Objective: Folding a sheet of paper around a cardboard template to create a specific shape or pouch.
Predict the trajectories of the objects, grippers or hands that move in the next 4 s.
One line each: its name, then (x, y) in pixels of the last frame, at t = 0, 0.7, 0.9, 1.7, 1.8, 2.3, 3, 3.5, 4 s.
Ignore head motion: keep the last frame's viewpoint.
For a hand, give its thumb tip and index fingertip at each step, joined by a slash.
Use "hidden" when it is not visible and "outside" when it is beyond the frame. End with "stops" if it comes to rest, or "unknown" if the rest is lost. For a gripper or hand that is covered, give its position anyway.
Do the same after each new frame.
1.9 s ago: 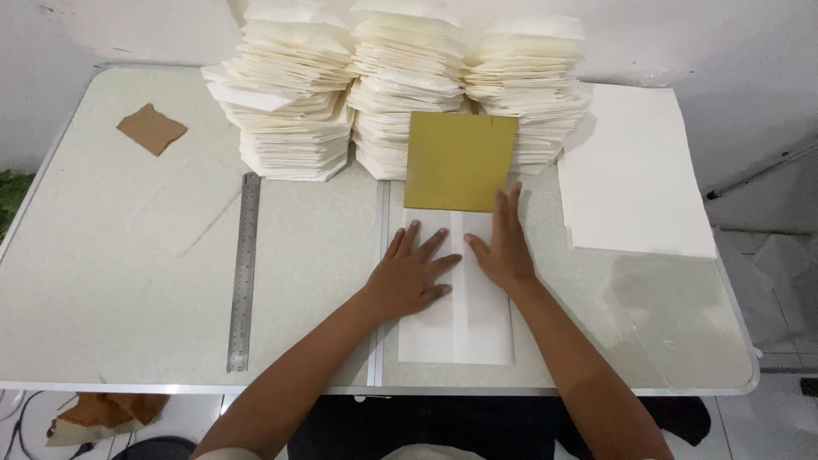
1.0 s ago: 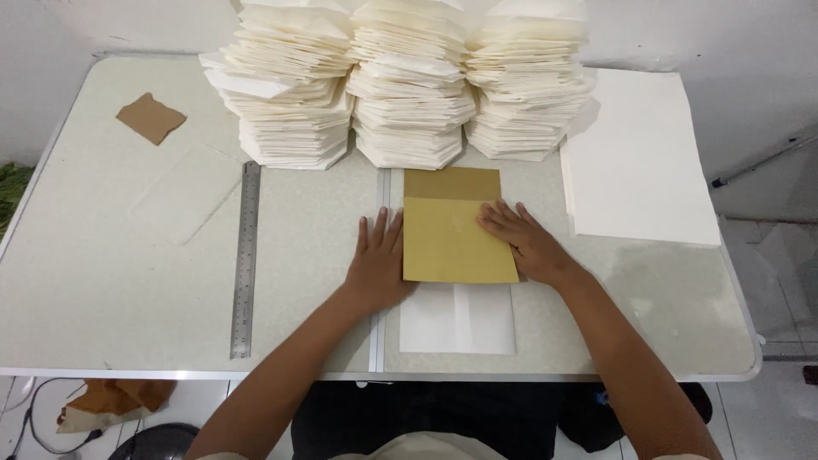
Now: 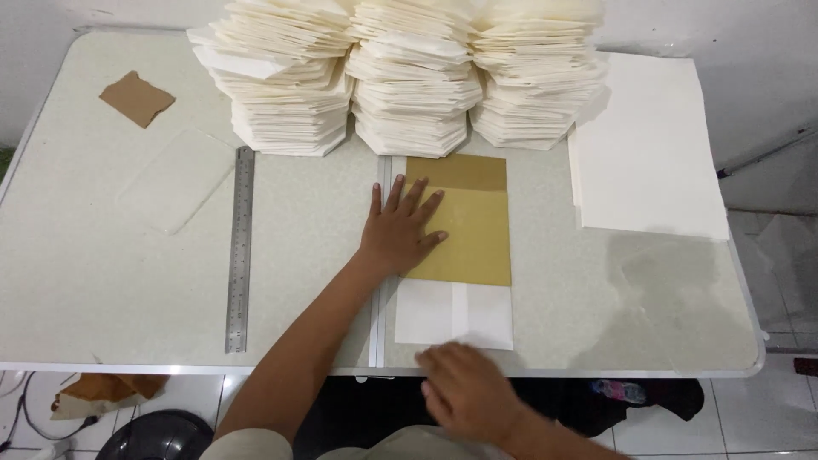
white folded paper pouch: (454, 313) (454, 312) (454, 313) (455, 285) (456, 285) (459, 284) (453, 285) (456, 281) (459, 282)
left hand: (446, 233)/(439, 191) (445, 233)/(439, 191) (444, 233)/(439, 192) (475, 259)/(451, 261) (472, 248)/(448, 261) (465, 230)/(461, 242) (462, 225)/(451, 248) (462, 232)/(458, 241) (459, 231)/(454, 237)
right hand: (423, 386)/(417, 359) (407, 385)/(434, 339) (405, 383)/(433, 336) (399, 350)/(459, 278) (403, 345)/(460, 275) (411, 370)/(457, 308) (439, 318)/(453, 265) (474, 265)/(482, 221) (465, 234)/(473, 196)

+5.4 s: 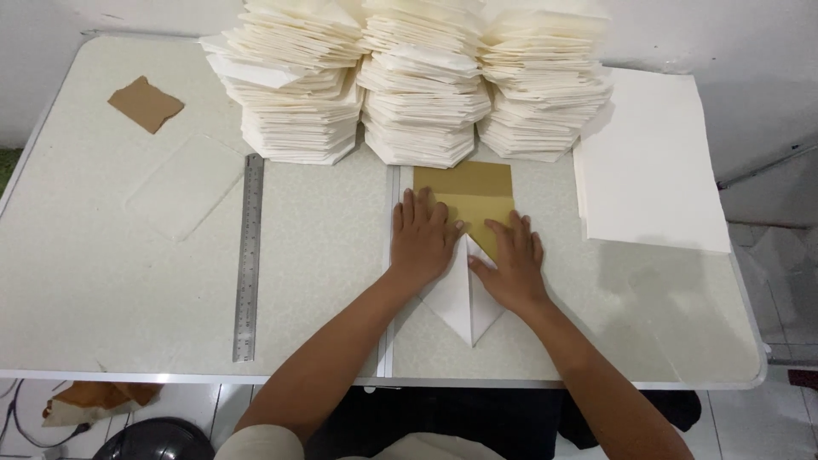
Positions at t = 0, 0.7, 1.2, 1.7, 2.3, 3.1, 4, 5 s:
left hand: (460, 223)/(443, 222) (465, 232)/(439, 217) (463, 230)/(439, 211) (465, 230)/(441, 213) (462, 231)/(440, 215) (441, 292)/(414, 248) (492, 341)/(466, 251) (444, 260)/(437, 257)
right hand: (469, 257)/(486, 224) (482, 248)/(501, 229) (478, 319)/(514, 262) (481, 276)/(518, 224) (463, 241)/(494, 203) (463, 242)/(490, 206) (461, 242)/(489, 207) (476, 258)/(483, 254)

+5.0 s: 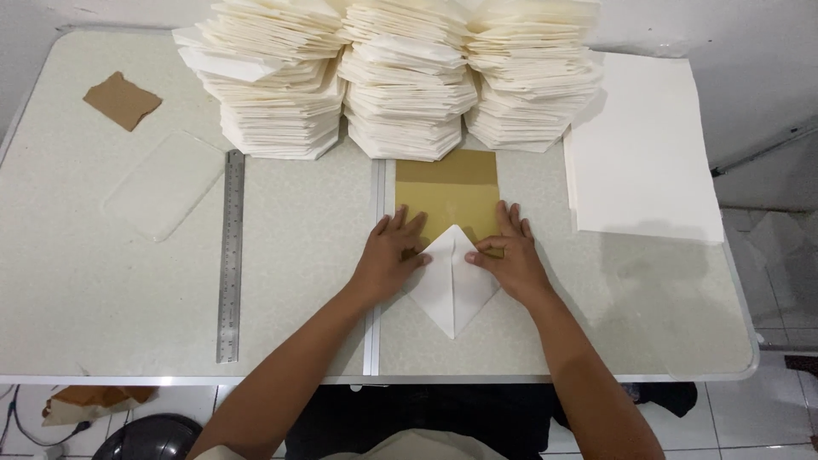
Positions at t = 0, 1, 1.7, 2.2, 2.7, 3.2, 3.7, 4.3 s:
left hand: (432, 257)/(426, 253) (432, 273)/(434, 271) (445, 275)/(437, 272) (449, 284)/(434, 252) (452, 278)/(436, 262) (435, 262)/(429, 262) (439, 278)/(429, 263) (448, 279)/(434, 261)
right hand: (464, 254)/(472, 250) (469, 272)/(469, 267) (453, 274)/(473, 273) (449, 286)/(473, 262) (449, 275)/(465, 265) (466, 259)/(468, 264) (462, 276)/(474, 268) (450, 294)/(469, 263)

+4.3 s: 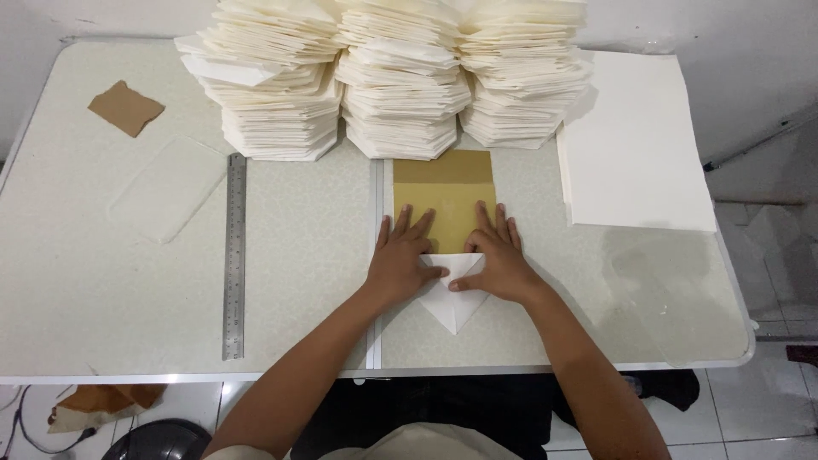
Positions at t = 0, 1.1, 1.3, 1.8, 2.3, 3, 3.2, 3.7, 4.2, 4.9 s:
white folded paper pouch: (452, 286) (450, 265) (450, 264) (447, 266) (444, 267) (440, 273) (440, 267) (444, 265) (439, 267) (435, 267)
left hand: (446, 274)/(433, 257) (439, 282)/(449, 272) (438, 279)/(447, 271) (437, 283)/(450, 275) (440, 291)/(440, 284) (433, 300)/(434, 295) (439, 295)/(438, 291) (439, 294)/(447, 283) (446, 306)/(449, 292) (446, 289)/(438, 290)
right hand: (449, 288)/(467, 258) (469, 277)/(451, 270) (463, 288)/(450, 276) (444, 297)/(445, 299) (443, 297)/(442, 293) (439, 311)/(441, 287) (444, 294)/(444, 284) (457, 285)/(442, 279) (451, 287)/(438, 280) (441, 292)/(440, 290)

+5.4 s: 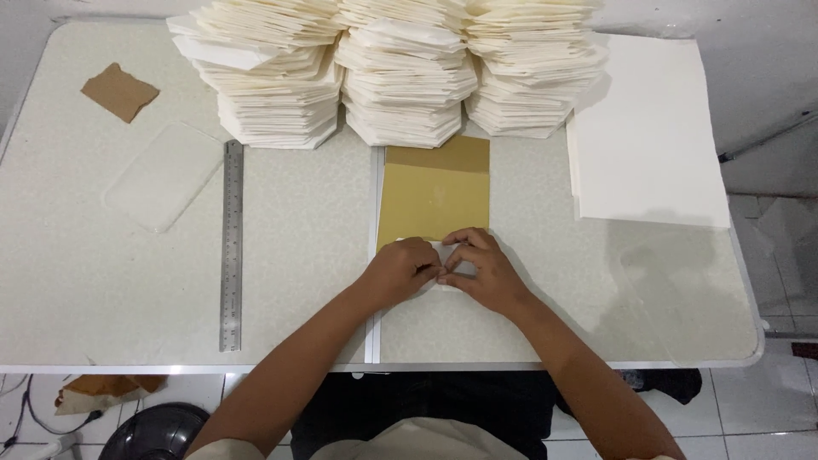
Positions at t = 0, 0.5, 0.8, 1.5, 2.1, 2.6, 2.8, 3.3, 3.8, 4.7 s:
mustard-yellow folding cardboard template: (435, 198) (435, 198) (435, 198) (435, 198) (435, 198) (435, 198) (435, 198) (435, 198) (422, 211) (421, 210)
white folded paper pouch: (438, 263) (441, 260) (444, 261) (434, 261) (433, 260) (433, 261) (432, 261) (434, 274) (433, 292) (432, 290)
left hand: (439, 270)/(438, 273) (436, 263)/(431, 268) (438, 259)/(431, 263) (433, 260)/(420, 211) (436, 261)/(416, 217) (426, 273)/(410, 236) (422, 269)/(411, 239) (414, 277)/(411, 265) (423, 301)/(414, 287) (419, 307)/(412, 248)
right hand: (439, 278)/(447, 272) (439, 272)/(446, 266) (437, 277)/(441, 248) (416, 285)/(436, 221) (423, 285)/(449, 228) (448, 286)/(466, 244) (436, 271)/(458, 246) (440, 276)/(454, 267) (442, 299)/(448, 285) (454, 296)/(468, 235)

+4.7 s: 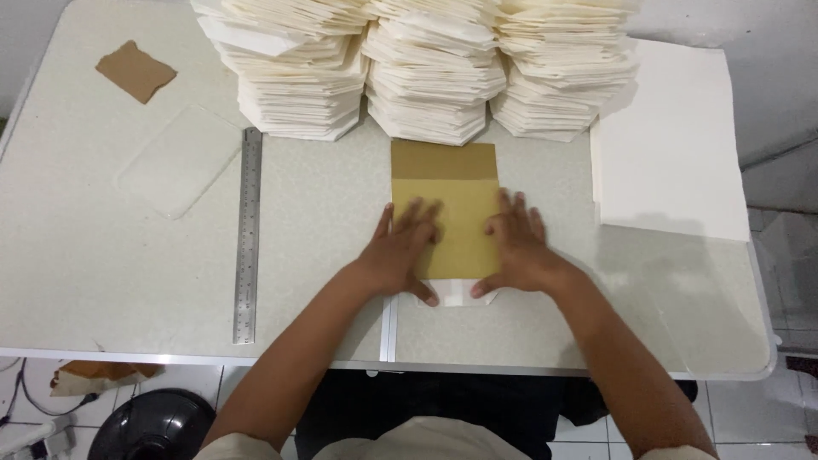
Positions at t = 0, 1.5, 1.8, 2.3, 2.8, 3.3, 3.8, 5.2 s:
mustard-yellow folding cardboard template: (445, 210) (503, 232) (511, 202) (510, 195) (531, 191) (502, 215) (478, 256) (487, 255)
white folded paper pouch: (451, 291) (435, 274) (420, 209) (414, 195) (407, 177) (381, 211) (477, 281) (473, 278)
left hand: (440, 307)/(434, 247) (432, 246)/(422, 199) (413, 200)/(412, 201) (399, 193)/(403, 200) (342, 171)/(352, 176) (313, 157)/(325, 157) (466, 220)/(460, 215) (462, 243)/(432, 203)
right hand: (472, 298)/(489, 237) (557, 178)/(567, 185) (584, 180)/(578, 190) (587, 180)/(579, 190) (611, 184)/(602, 195) (578, 193)/(576, 200) (551, 243)/(559, 233) (473, 258)/(511, 217)

